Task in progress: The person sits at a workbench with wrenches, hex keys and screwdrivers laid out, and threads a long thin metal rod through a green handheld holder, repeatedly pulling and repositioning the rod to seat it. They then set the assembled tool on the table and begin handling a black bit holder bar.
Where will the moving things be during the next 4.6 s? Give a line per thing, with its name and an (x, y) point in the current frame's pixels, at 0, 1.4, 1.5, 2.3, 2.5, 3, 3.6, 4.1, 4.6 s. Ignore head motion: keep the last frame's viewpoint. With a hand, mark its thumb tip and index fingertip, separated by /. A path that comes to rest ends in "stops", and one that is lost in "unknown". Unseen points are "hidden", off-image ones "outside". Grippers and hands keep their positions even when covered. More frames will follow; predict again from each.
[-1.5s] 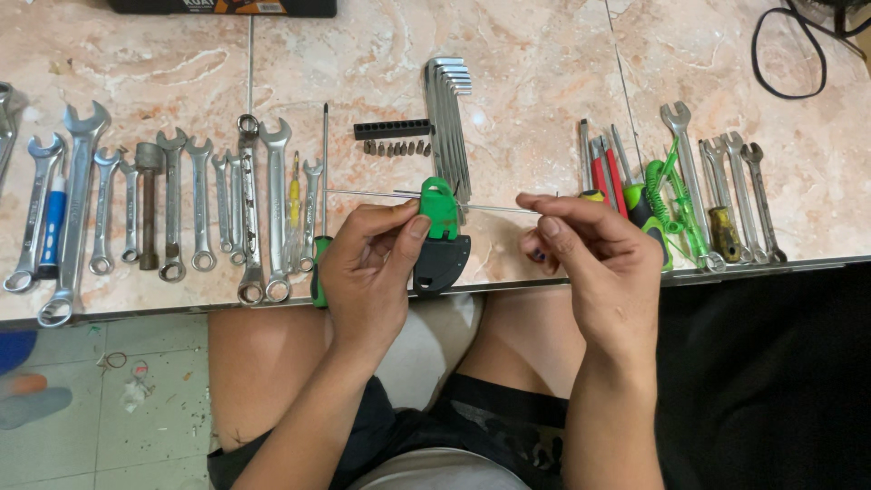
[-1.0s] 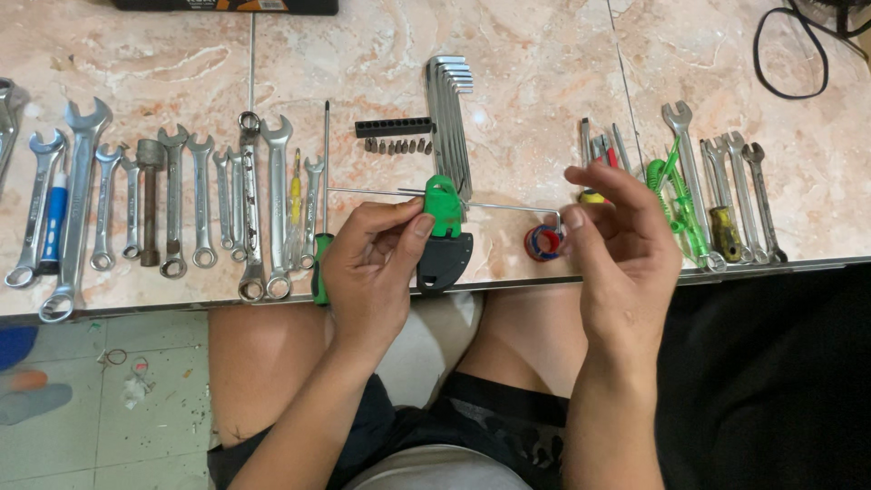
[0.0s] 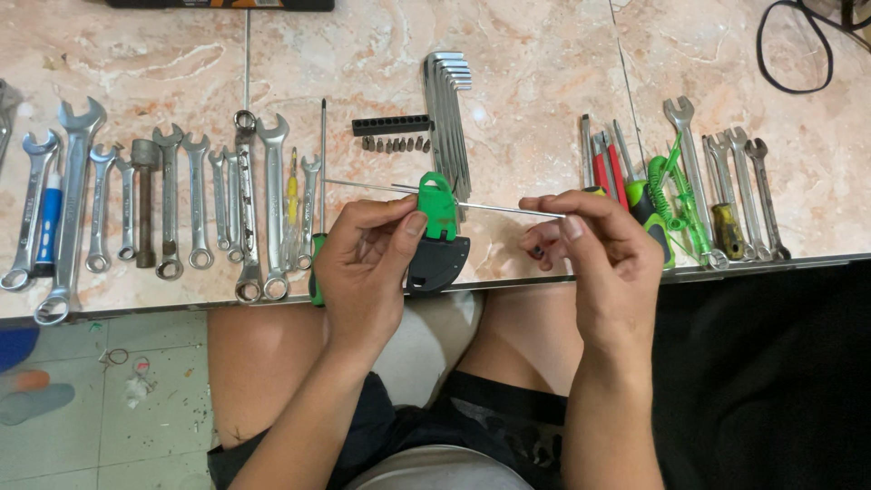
green and black hex key holder: (438, 233) (439, 231) (439, 232) (449, 237) (452, 239) (460, 236) (470, 241) (471, 242) (460, 252)
thin silver hex key: (504, 208) (519, 202) (519, 203) (525, 210) (533, 215) (568, 192) (494, 151) (490, 151) (490, 144)
thin silver hex key: (389, 189) (393, 186) (393, 187) (404, 188) (408, 191) (413, 196) (425, 207) (427, 209) (419, 213)
left hand: (417, 223)/(408, 206) (418, 220)/(408, 201) (418, 220)/(408, 203) (427, 225)/(420, 207) (430, 226)/(423, 209) (443, 227)/(434, 210) (456, 235)/(445, 217) (458, 235)/(445, 217) (446, 242)/(433, 224)
right hand: (567, 220)/(552, 205) (572, 233)/(578, 196) (576, 235)/(578, 195) (600, 220)/(613, 253) (605, 226)/(615, 268) (623, 158)/(627, 143) (496, 107)/(487, 97) (505, 197)/(514, 172) (489, 184)/(503, 174)

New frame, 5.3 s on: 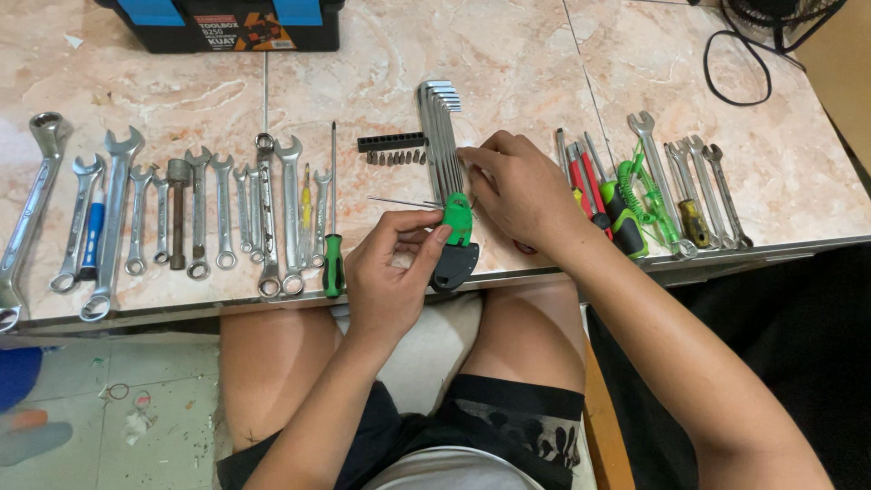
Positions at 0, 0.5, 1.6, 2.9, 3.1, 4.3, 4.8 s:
green and black hex key holder: (457, 240) (467, 236) (469, 225) (455, 223) (455, 224) (460, 230) (464, 237)
left hand: (444, 231)/(433, 217) (452, 228)/(443, 212) (455, 219)/(443, 206) (444, 219)/(423, 196) (444, 219)/(423, 197) (452, 223)/(444, 205) (452, 229)/(445, 212)
right hand: (472, 174)/(464, 157) (683, 398)/(608, 366) (421, 310)/(413, 297) (489, 206)/(484, 180) (478, 205)/(476, 182) (485, 205)/(488, 184) (487, 217)/(488, 213)

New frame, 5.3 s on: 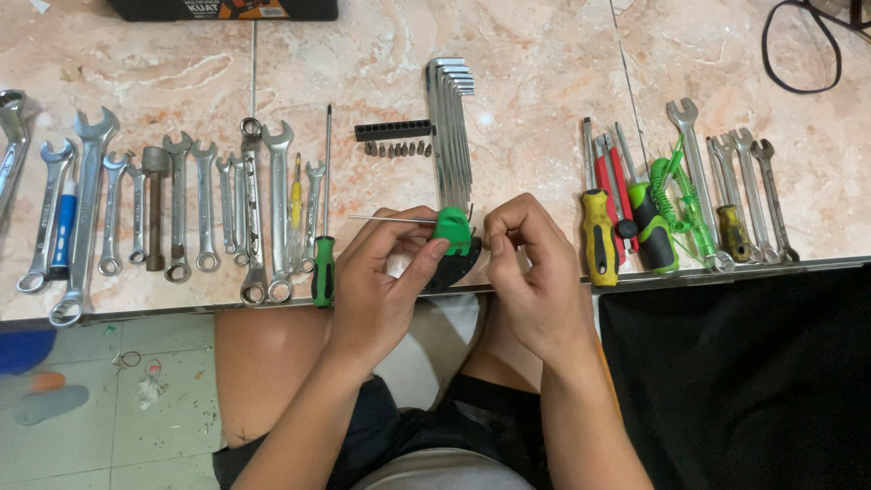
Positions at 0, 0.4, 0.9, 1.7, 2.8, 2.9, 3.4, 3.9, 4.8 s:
green and black hex key holder: (455, 249) (458, 257) (457, 257) (426, 321) (417, 294) (410, 290) (418, 305) (406, 301) (420, 303)
thin silver hex key: (411, 220) (422, 219) (418, 225) (388, 278) (381, 255) (373, 251) (384, 266) (372, 262) (402, 256)
left hand: (442, 244)/(435, 219) (448, 253)/(440, 229) (447, 252)/(439, 226) (420, 317)/(414, 301) (417, 291)/(409, 266) (410, 285)/(404, 267) (415, 298)/(410, 278) (406, 290)/(403, 272) (419, 297)/(417, 278)
right hand: (490, 235)/(490, 236) (482, 247)/(479, 251) (480, 256)/(492, 234) (452, 312)/(465, 287) (455, 263)/(453, 286) (459, 267)/(457, 266) (474, 260)/(464, 258) (449, 270)/(454, 289) (458, 281)/(477, 254)

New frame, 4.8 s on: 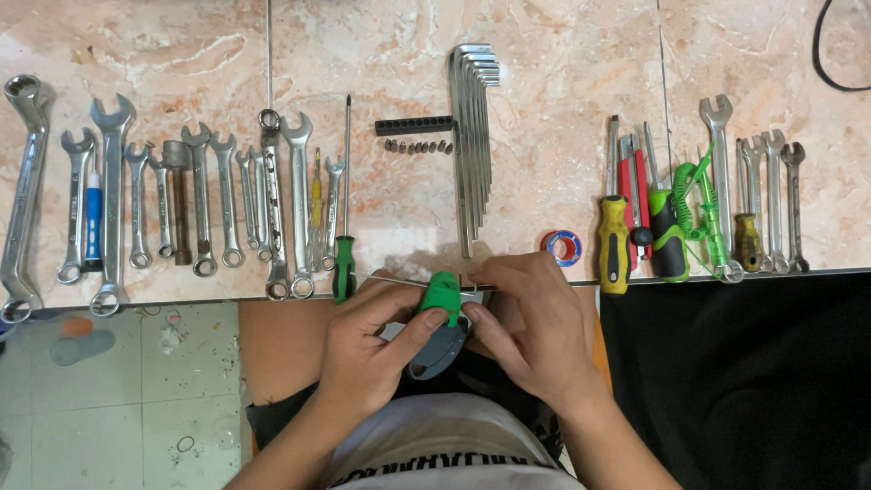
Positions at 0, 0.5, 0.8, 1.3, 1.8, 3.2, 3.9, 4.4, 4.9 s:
green and black hex key holder: (440, 321) (443, 325) (451, 332) (441, 327) (445, 331) (439, 332) (449, 338) (448, 338) (443, 333)
right hand: (477, 310)/(496, 289) (480, 315)/(502, 290) (496, 305)/(496, 321) (476, 306)/(480, 318) (483, 316)/(484, 309) (489, 332)/(509, 333) (489, 318)/(496, 341) (482, 318)/(487, 315) (475, 310)/(493, 300)

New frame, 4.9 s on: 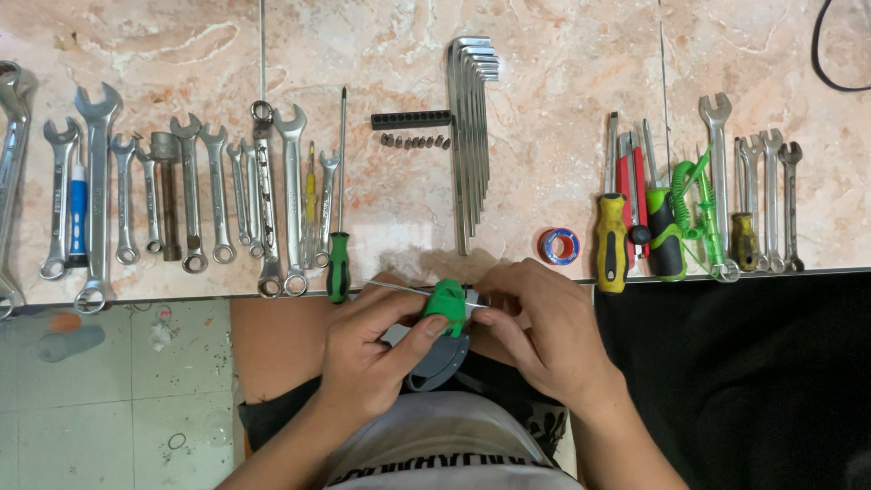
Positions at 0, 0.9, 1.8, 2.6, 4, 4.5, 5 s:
thin silver hex key: (427, 293) (427, 299) (438, 311) (423, 296) (445, 304) (434, 301) (438, 301)
left hand: (440, 321)/(439, 305) (438, 326)/(431, 308) (446, 338)/(437, 318) (428, 322)/(423, 303) (443, 329)/(439, 314) (433, 325)/(431, 309) (431, 326)/(429, 310)
right hand: (478, 310)/(495, 300) (490, 315)/(487, 307) (503, 298)/(511, 346) (475, 329)/(488, 295) (508, 295)/(513, 354) (480, 314)/(489, 317) (480, 338)/(508, 312)

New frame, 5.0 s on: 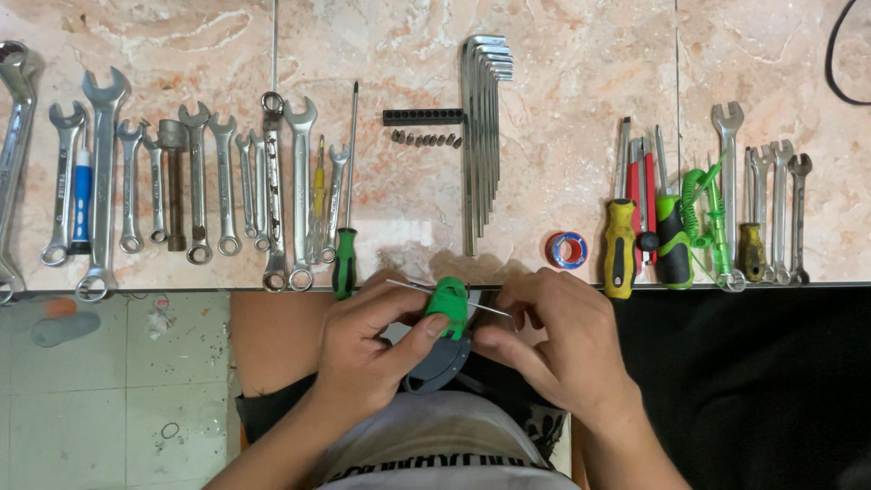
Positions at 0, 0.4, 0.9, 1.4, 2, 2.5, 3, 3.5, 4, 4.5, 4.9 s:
green and black hex key holder: (445, 333) (445, 334) (439, 330) (448, 339) (446, 333) (445, 337) (442, 335) (449, 340) (442, 336) (444, 338) (427, 329)
thin silver hex key: (449, 297) (455, 299) (453, 296) (462, 306) (465, 302) (465, 305) (462, 302) (470, 309) (465, 305) (468, 305) (459, 294)
left hand: (441, 322)/(439, 305) (444, 322)/(440, 306) (436, 318)/(433, 305) (447, 329)/(440, 311) (443, 321)/(437, 308) (443, 325)/(434, 311) (440, 323)/(434, 308) (447, 328)/(441, 313) (440, 324)/(434, 309) (441, 326)/(432, 309) (424, 315)/(417, 304)
right hand: (490, 335)/(519, 311) (519, 305)/(505, 321) (538, 313)/(489, 341) (522, 291)/(521, 341) (530, 298)/(538, 366) (524, 298)/(513, 343) (509, 306)/(499, 347) (525, 293)/(533, 354) (509, 310)/(499, 338) (536, 301)/(528, 343) (503, 313)/(510, 313)

